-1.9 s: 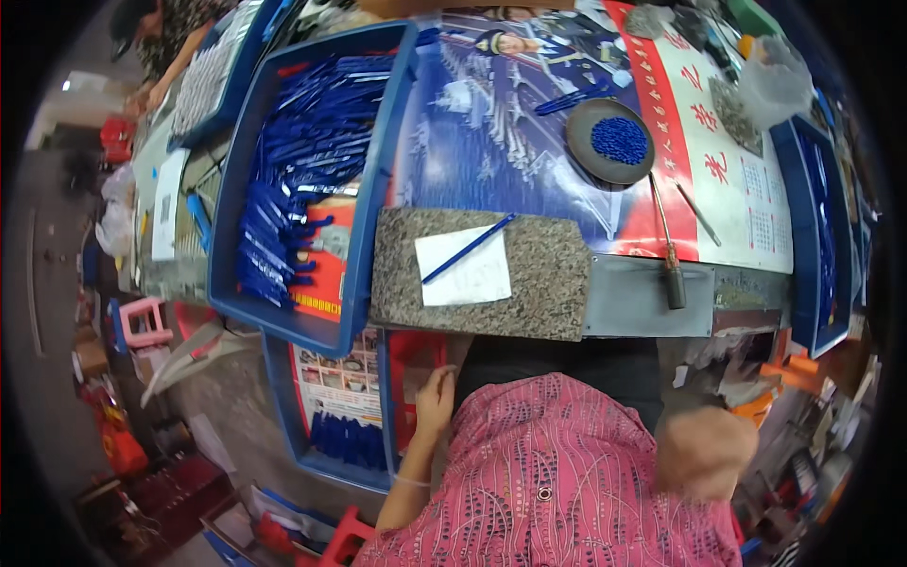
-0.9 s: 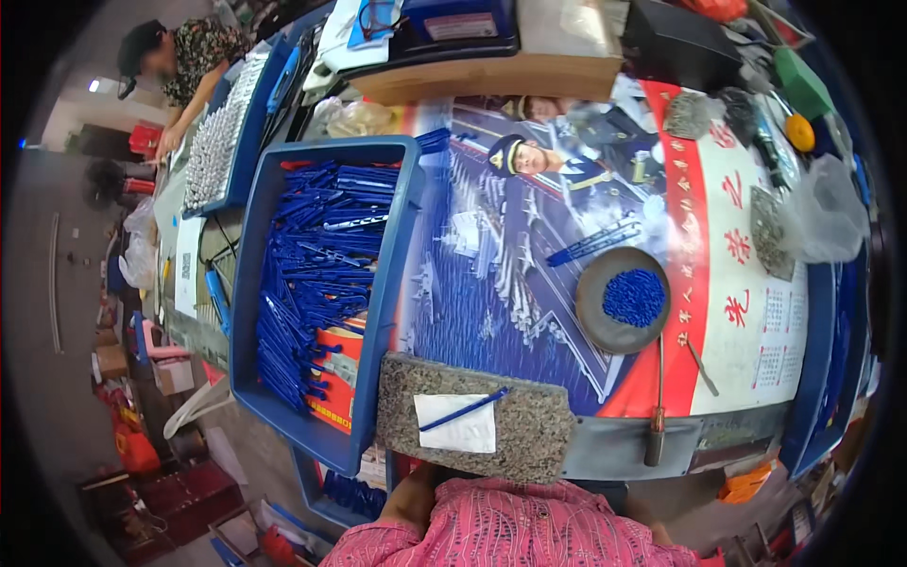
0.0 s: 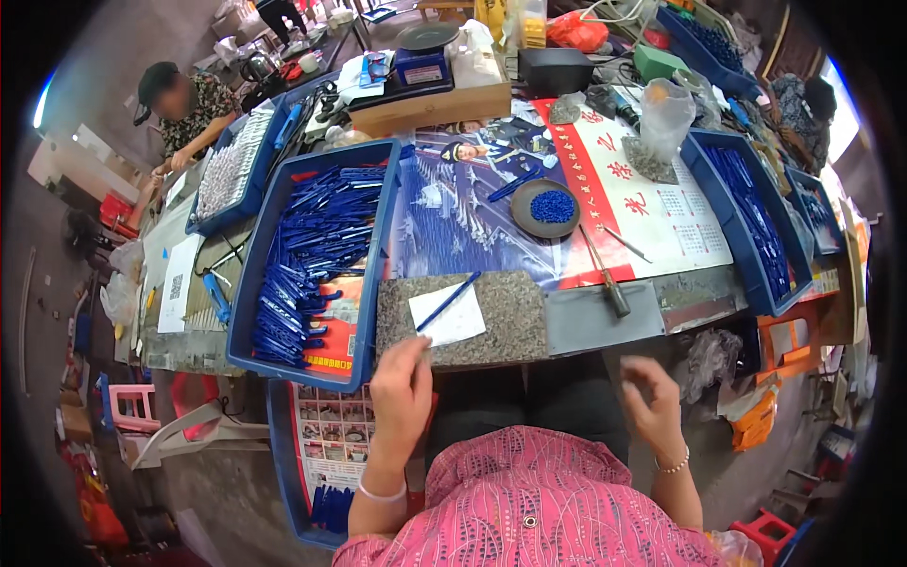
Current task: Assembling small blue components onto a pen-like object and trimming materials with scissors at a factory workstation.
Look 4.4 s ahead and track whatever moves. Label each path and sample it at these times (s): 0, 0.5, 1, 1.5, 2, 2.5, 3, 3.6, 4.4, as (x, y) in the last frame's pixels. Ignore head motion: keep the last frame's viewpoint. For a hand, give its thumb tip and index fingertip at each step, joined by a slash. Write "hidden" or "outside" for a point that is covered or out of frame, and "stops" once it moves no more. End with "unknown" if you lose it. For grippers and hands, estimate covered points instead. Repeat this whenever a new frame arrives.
blue pen-like plastic piece with hooked end: (448, 302) (448, 302) (443, 302) (507, 347) (520, 321) (492, 331) (482, 327) (531, 334) (530, 319)
long screwdriver with dark handle: (602, 272) (601, 261) (643, 281) (569, 299) (586, 288) (572, 324) (554, 340) (550, 279) (551, 274)
folded white paper: (446, 315) (446, 315) (446, 315) (446, 315) (470, 319) stops
left hand: (424, 358)/(426, 343) (446, 313)/(448, 291) (434, 315)/(427, 289) (482, 362)/(474, 336) (438, 337)/(435, 309) (494, 349)/(506, 333) (487, 338)/(502, 331) (516, 354)/(541, 360) (513, 343)/(530, 355)
right hand: (627, 389)/(629, 365) (608, 285)/(613, 257) (635, 300)/(633, 280) (540, 331)/(536, 326) (570, 303)/(568, 303) (531, 349)/(540, 338) (516, 366)/(519, 348) (528, 313)/(529, 315) (526, 301)/(530, 304)

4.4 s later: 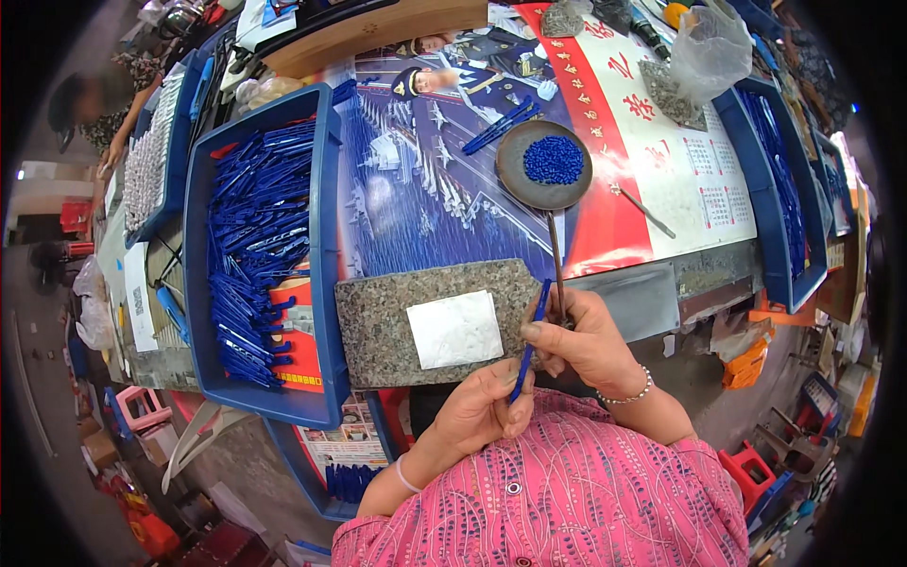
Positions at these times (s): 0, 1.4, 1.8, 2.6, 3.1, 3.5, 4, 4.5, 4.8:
blue pen-like plastic piece with hooked end: (530, 344) (579, 332) (580, 324) (565, 335) (546, 340) (542, 341) (530, 341) (541, 336) (571, 339)
long screwdriver with dark handle: (560, 286) (612, 277) (613, 269) (596, 271) (575, 280) (570, 285) (554, 305) (554, 319) (587, 325)
right hand: (527, 328)/(530, 323) (592, 297)/(588, 296) (590, 292)/(586, 298) (574, 308)/(569, 311) (548, 313)/(552, 315) (542, 316)/(546, 318) (540, 361)/(524, 334) (544, 378)/(532, 357) (556, 382)/(547, 363)

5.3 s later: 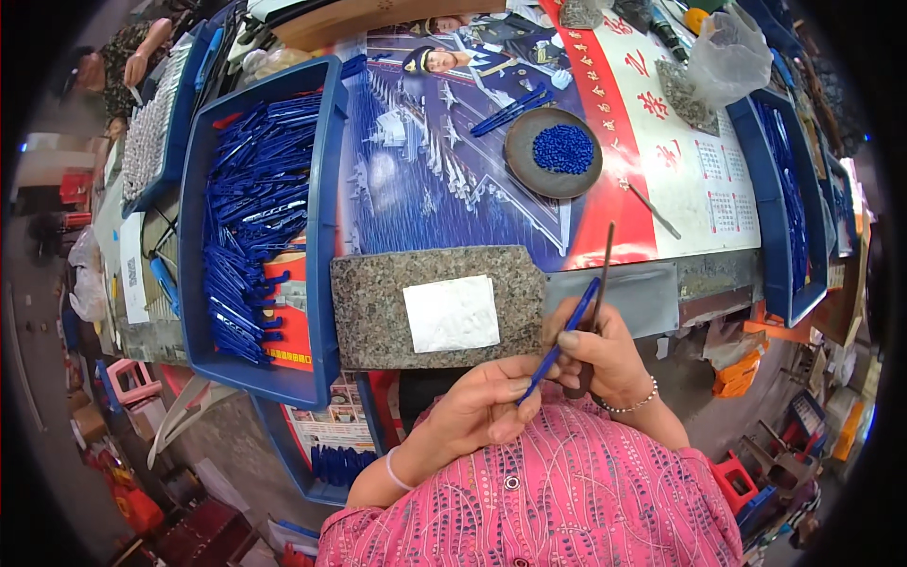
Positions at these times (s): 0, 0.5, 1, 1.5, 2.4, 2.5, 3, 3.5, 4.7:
blue pen-like plastic piece with hooked end: (558, 342) (543, 334) (511, 344) (520, 365) (540, 398) (540, 397) (536, 400) (534, 389) (513, 379)
long screwdriver with dark handle: (597, 308) (595, 317) (565, 357) (589, 310) (600, 338) (595, 336) (592, 340) (599, 326) (577, 315)
left hand: (520, 376)/(550, 371) (507, 369)/(516, 340) (499, 341)/(519, 328) (522, 362)/(539, 339) (548, 392)/(549, 397) (547, 388)/(550, 394) (545, 392)/(549, 397) (537, 389)/(546, 374) (518, 358)/(535, 361)
right hand: (560, 337)/(555, 336) (559, 327)/(555, 321) (540, 380)/(542, 375) (551, 337)/(543, 318) (561, 380)/(556, 367) (561, 377)/(555, 366) (557, 380)/(551, 367) (566, 350)/(551, 341) (547, 326)/(536, 331)

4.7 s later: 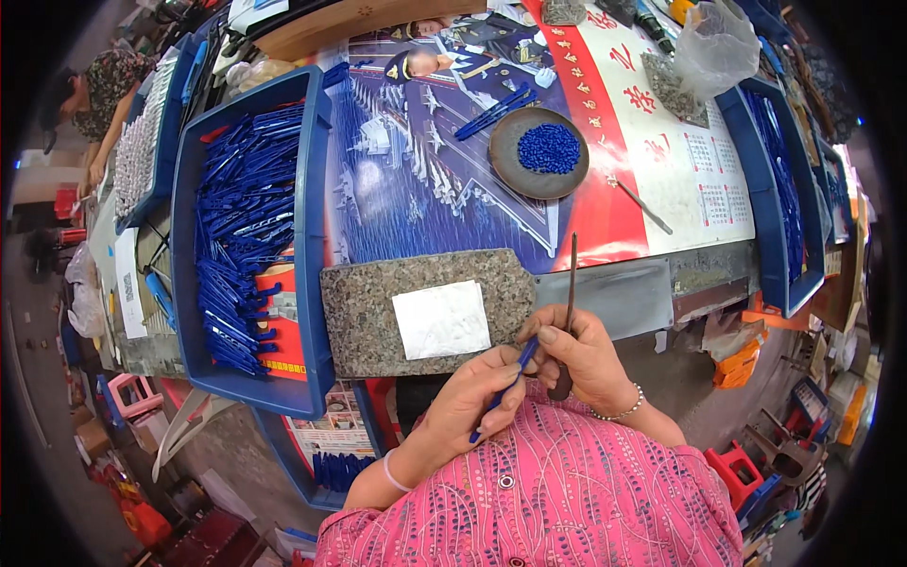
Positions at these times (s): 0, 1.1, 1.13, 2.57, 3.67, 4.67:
blue pen-like plastic piece with hooked end: (506, 384) (455, 378) (456, 380) (462, 375) (474, 401) (487, 386)
long screwdriver with dark handle: (568, 318) (509, 338) (508, 336) (483, 378) (531, 342) (536, 324)
folded white paper: (441, 320) (445, 346) (444, 346) (443, 338) stops
left hand: (511, 362)/(528, 365) (455, 382)/(469, 376) (456, 383)/(470, 378) (466, 376)/(481, 398) (474, 409)/(483, 385) (486, 387)/(497, 381)
right hand: (538, 330)/(527, 335) (483, 339)/(486, 349) (483, 335)/(485, 346) (446, 388)/(444, 370) (495, 365)/(493, 362) (503, 347)/(499, 348)

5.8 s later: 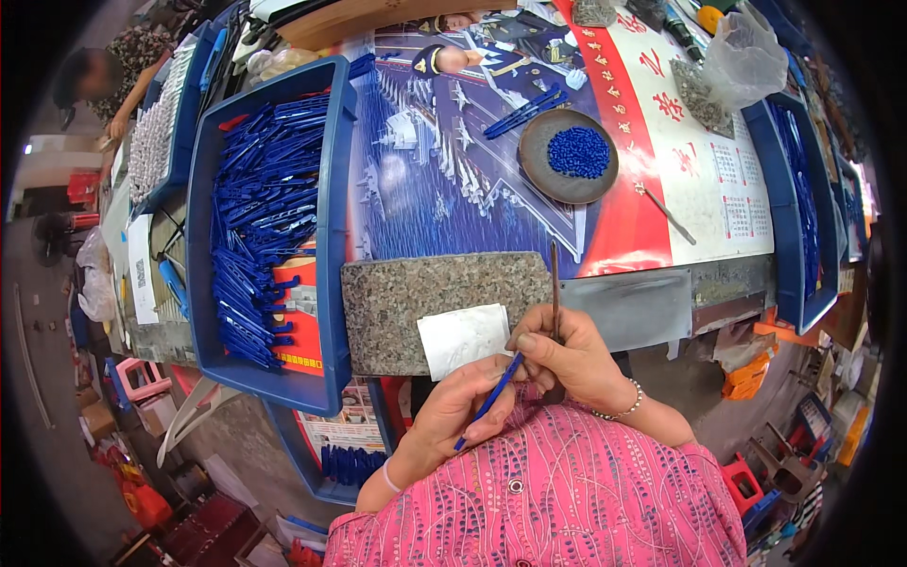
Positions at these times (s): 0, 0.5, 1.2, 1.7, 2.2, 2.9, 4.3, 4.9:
blue pen-like plastic piece with hooked end: (490, 400) (490, 401) (496, 393) (460, 331) (462, 324) (466, 326) (476, 320) (475, 348)
long screwdriver with dark handle: (556, 320) (555, 321) (551, 323) (539, 358) (539, 352) (543, 349) (554, 338) (618, 246)
left hand: (496, 366)/(520, 375) (498, 371)/(523, 376) (502, 383)/(517, 376) (465, 334)/(484, 337) (471, 327)/(489, 330) (476, 330)/(485, 335) (481, 329)/(472, 320) (486, 350)/(492, 338)
right hand: (521, 337)/(519, 346) (519, 340)/(517, 346) (516, 345)/(511, 347) (556, 404)/(545, 354) (564, 386)/(547, 347) (569, 381)/(551, 344) (581, 368)/(563, 335) (651, 252)/(643, 224)

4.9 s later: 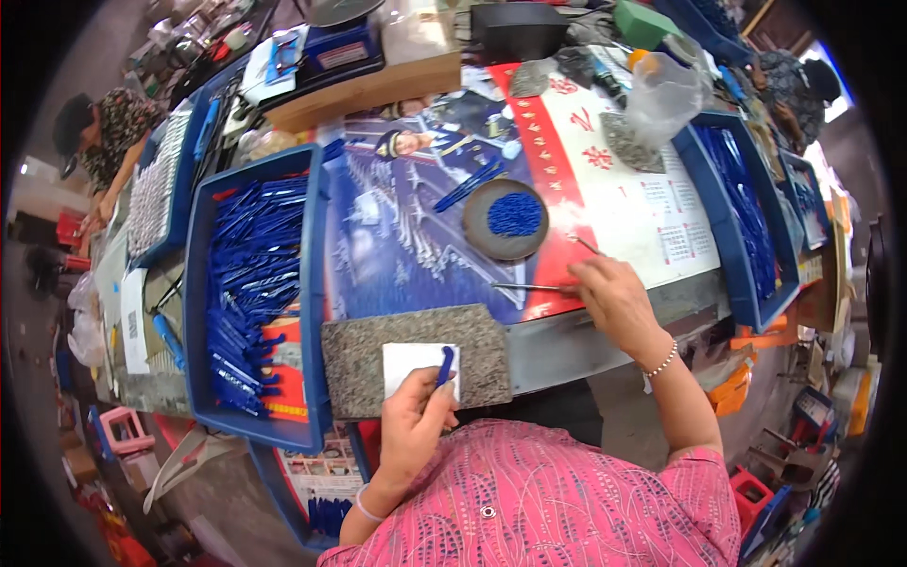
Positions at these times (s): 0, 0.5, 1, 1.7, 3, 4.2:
blue pen-like plastic piece with hooked end: (438, 386) (468, 382) (461, 392) (463, 382) (446, 386) (408, 395)
long screwdriver with dark handle: (560, 289) (567, 271) (567, 271) (567, 271) (567, 271) hidden
small thin metal pick: (601, 255) (596, 245) (621, 270) (491, 370) (596, 271) (433, 208)
left hand: (447, 387)/(452, 377) (470, 383)/(489, 369) (458, 378)/(484, 377) (463, 381)/(480, 380) (446, 383)/(468, 375) (411, 398)/(428, 389)
right hand: (589, 289)/(578, 267) (601, 245)/(594, 236) (608, 268)/(601, 261) (512, 391)/(498, 370) (596, 276)/(600, 265) (450, 207)/(441, 199)

